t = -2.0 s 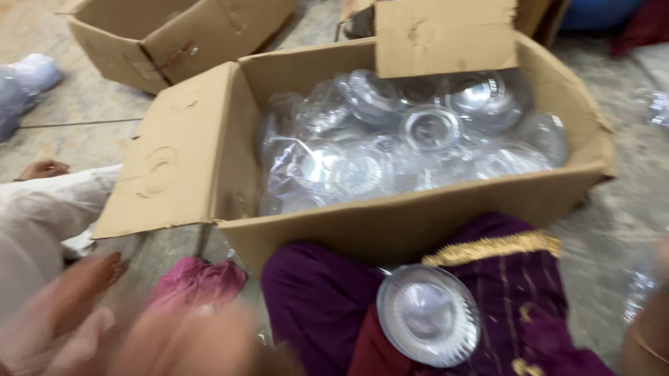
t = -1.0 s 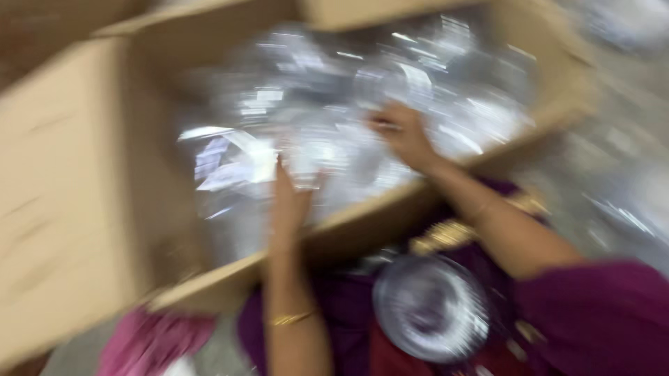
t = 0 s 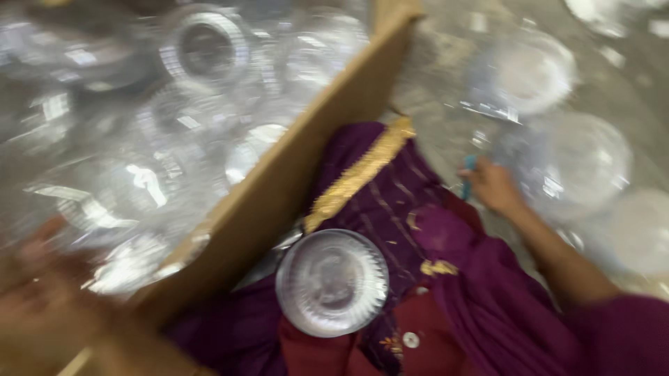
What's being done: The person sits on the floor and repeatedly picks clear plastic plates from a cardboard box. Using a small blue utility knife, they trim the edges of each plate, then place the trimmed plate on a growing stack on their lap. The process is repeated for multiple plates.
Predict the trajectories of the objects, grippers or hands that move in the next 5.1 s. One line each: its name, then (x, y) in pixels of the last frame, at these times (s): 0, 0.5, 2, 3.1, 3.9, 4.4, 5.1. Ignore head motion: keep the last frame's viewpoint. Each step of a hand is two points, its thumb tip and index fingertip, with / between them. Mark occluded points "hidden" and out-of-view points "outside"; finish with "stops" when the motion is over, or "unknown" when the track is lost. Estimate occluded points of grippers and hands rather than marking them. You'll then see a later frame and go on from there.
small blue utility knife: (468, 175) (398, 170) (367, 236) (356, 271) (375, 245) (356, 245) (368, 240)
clear fluted plastic plate: (110, 225) (346, 234) (338, 319) (329, 331) (316, 292) (308, 292) (303, 262)
left hand: (48, 240)/(22, 219) (288, 195)/(292, 172) (319, 241)/(337, 238) (327, 254)/(347, 263) (290, 231)/(315, 231) (284, 222)/(307, 221) (268, 191)/(290, 188)
right hand: (465, 172)/(465, 167) (391, 173)/(373, 155) (416, 210)/(398, 199) (452, 332)/(371, 227) (433, 291)/(404, 214) (422, 299)/(386, 216) (404, 245)/(405, 194)

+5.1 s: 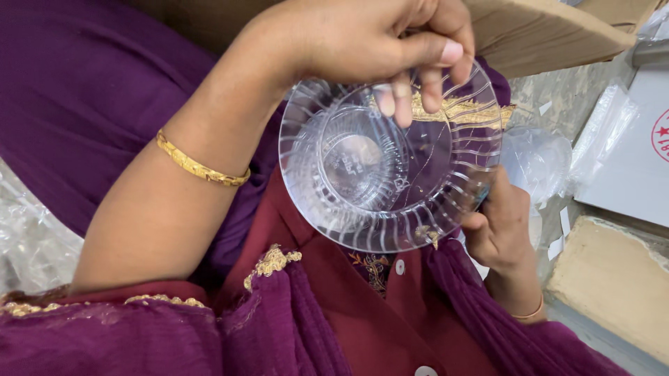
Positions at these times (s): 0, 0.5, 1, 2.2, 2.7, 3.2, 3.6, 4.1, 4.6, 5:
small blue utility knife: (482, 194) (501, 176) (500, 182) (547, 186) (523, 176) (441, 164) (451, 166) (495, 157) (571, 168) (576, 172)
clear fluted plastic plate: (390, 149) (399, 152) (404, 141) (566, 89) (441, 161) (359, 174) stops
clear fluted plastic plate: hidden hidden hidden hidden hidden hidden hidden outside (542, 89) (567, 69)
left hand: (457, 51)/(459, 72) (461, 44)/(466, 61) (460, 34)/(470, 53) (457, 59)/outside (446, 77)/(455, 67) unknown
right hand: (470, 219)/(471, 177) (458, 254)/(486, 168) (458, 231)/(483, 173) (540, 146)/(558, 128) (504, 150)/(507, 129) (417, 164)/(424, 140) (430, 162)/(435, 137) (482, 144)/(479, 120) (556, 129)/(560, 101) (567, 131)/(579, 104)

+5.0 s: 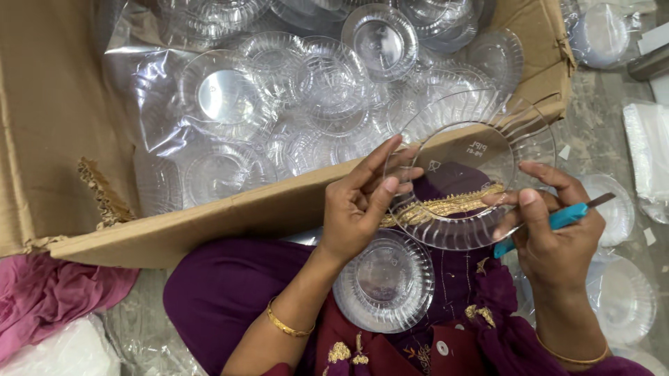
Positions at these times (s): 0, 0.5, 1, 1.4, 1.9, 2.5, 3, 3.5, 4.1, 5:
small blue utility knife: (559, 220) (548, 227) (517, 237) (465, 240) (464, 246) (487, 249) (432, 241) (444, 233) (468, 236) (545, 237)
clear fluted plastic plate: (468, 170) (454, 171) (428, 244) (385, 284) (385, 284) hidden hidden hidden hidden hidden
clear fluted plastic plate: hidden hidden hidden hidden (348, 106) (413, 259) (379, 282) stops
clear fluted plastic plate: hidden hidden hidden hidden hidden hidden hidden (349, 107) (377, 94) (504, 204)
left hand: (392, 180)/(392, 136) (379, 170)/(374, 132) (327, 139)/(333, 113) (329, 88)/(313, 30) (320, 78)/(320, 58) (402, 217)/(393, 211) (339, 77)/(339, 49) (310, 73)/(327, 65) (342, 48)/(341, 38) (434, 239)/(426, 193)
right hand: (526, 193)/(526, 169) (520, 202)/(508, 179) (486, 228)/(468, 206) (446, 221)/(432, 213) (456, 220)/(434, 212) (470, 231)/(457, 218) (420, 245)/(411, 232) (428, 229)/(417, 222) (455, 214)/(439, 205) (529, 206)/(523, 192)

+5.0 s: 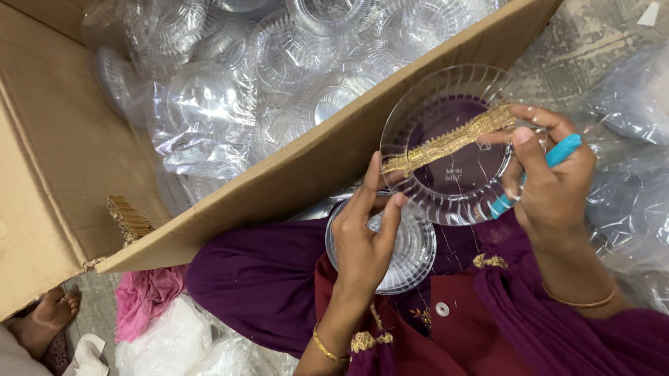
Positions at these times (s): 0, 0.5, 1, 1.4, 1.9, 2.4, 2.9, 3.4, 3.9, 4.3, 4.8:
small blue utility knife: (549, 162) (483, 189) (485, 194) (505, 170) (446, 210) (482, 182) (521, 163) (484, 185) (511, 173) (529, 151) (531, 173)
clear fluted plastic plate: (456, 144) (408, 215) (379, 246) (379, 246) hidden hidden hidden hidden hidden hidden hidden
clear fluted plastic plate: hidden hidden (321, 78) (414, 139) (378, 248) (378, 248) (378, 248) hidden hidden hidden hidden
clear fluted plastic plate: hidden hidden hidden hidden hidden (326, 70) (423, 136) (378, 248) stops
clear fluted plastic plate: hidden hidden hidden hidden hidden hidden hidden hidden (345, 7) (450, 134) (447, 164)
left hand: (398, 197)/(374, 152) (299, 129)/(301, 111) (299, 51)/(306, 46) (326, 137)/(327, 125) (318, 64)/(321, 39) (291, 47)/(288, 46) (345, 147)/(355, 137) (347, 57)/(340, 42) (340, 38)/(328, 15) (333, 138)/(367, 121) (325, 88)/(331, 72)
right hand: (520, 129)/(515, 112) (456, 181)/(447, 162) (455, 194)/(447, 172) (477, 154)/(466, 124) (429, 224)/(416, 190) (449, 191)/(440, 165) (488, 143)/(472, 128) (450, 191)/(442, 172) (484, 149)/(464, 138) (504, 122)/(486, 100) (493, 158)/(477, 141)

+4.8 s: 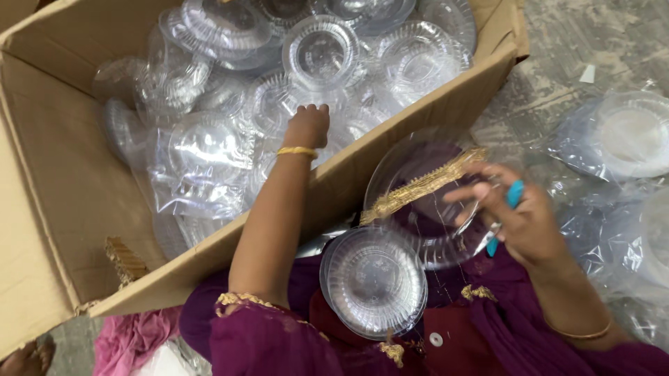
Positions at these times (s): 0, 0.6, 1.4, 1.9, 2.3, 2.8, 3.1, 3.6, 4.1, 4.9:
small blue utility knife: (509, 206) (475, 164) (570, 186) (505, 183) (563, 155) (484, 198) (518, 177) (564, 185) (547, 176) outside
clear fluted plastic plate: (434, 198) (374, 280) (374, 280) hidden hidden hidden hidden hidden hidden hidden
clear fluted plastic plate: hidden (322, 101) (534, 114) (414, 196) (465, 129) (373, 282) (373, 282) (373, 282) hidden hidden
clear fluted plastic plate: hidden (324, 100) (352, 188) (407, 196) (319, 203) (335, 198) (412, 166) (515, 110) (441, 193) (379, 270)
clear fluted plastic plate: hidden (319, 102) (348, 192) (408, 195) (319, 205) (323, 208) (320, 202) (329, 184) (376, 275) hidden
left hand: (318, 132)/(323, 118) (257, 140)/(262, 130) (283, 212)/(299, 191) (363, 222)/(348, 184) (277, 230)/(258, 205) (280, 230)/(258, 204) (280, 228)/(282, 197) (261, 228)/(278, 185) (295, 217)/(294, 193) (319, 126)/(319, 121)
right hand: (474, 193)/(459, 178) (447, 147)/(436, 123) (568, 130)/(571, 122) (466, 164)/(464, 159) (537, 122)/(530, 122) (453, 181)/(439, 176) (478, 155)/(473, 153) (570, 130)/(558, 135) (507, 160)/(500, 164) (431, 19)/(454, 15)

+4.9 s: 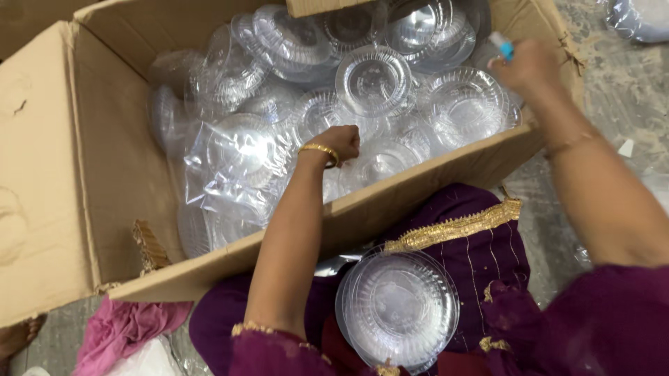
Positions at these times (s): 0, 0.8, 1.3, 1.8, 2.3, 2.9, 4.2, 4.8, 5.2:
small blue utility knife: (504, 47) (455, 97) (496, 95) (524, 152) (553, 213) (564, 265) (515, 260) (540, 248) (530, 229)
clear fluted plastic plate: hidden (380, 69) (343, 61) (385, 225) (405, 268) (392, 251) (402, 296) stops
clear fluted plastic plate: hidden (382, 68) (445, 42) hidden hidden (514, 211) (419, 314) stops
clear fluted plastic plate: hidden hidden hidden hidden hidden hidden hidden (345, 113) (381, 170)
left hand: (353, 148)/(353, 142) (336, 60)/(327, 64) (281, 54)/(300, 53) (351, 170)/(365, 177) (384, 232)/(389, 226) (336, 251)/(346, 231) (310, 109)/(298, 100) (317, 104)/(304, 89) (319, 208)/(305, 189)
right hand: (482, 67)/(505, 67) (441, 62)/(445, 59) (497, 53)/(500, 50) unknown

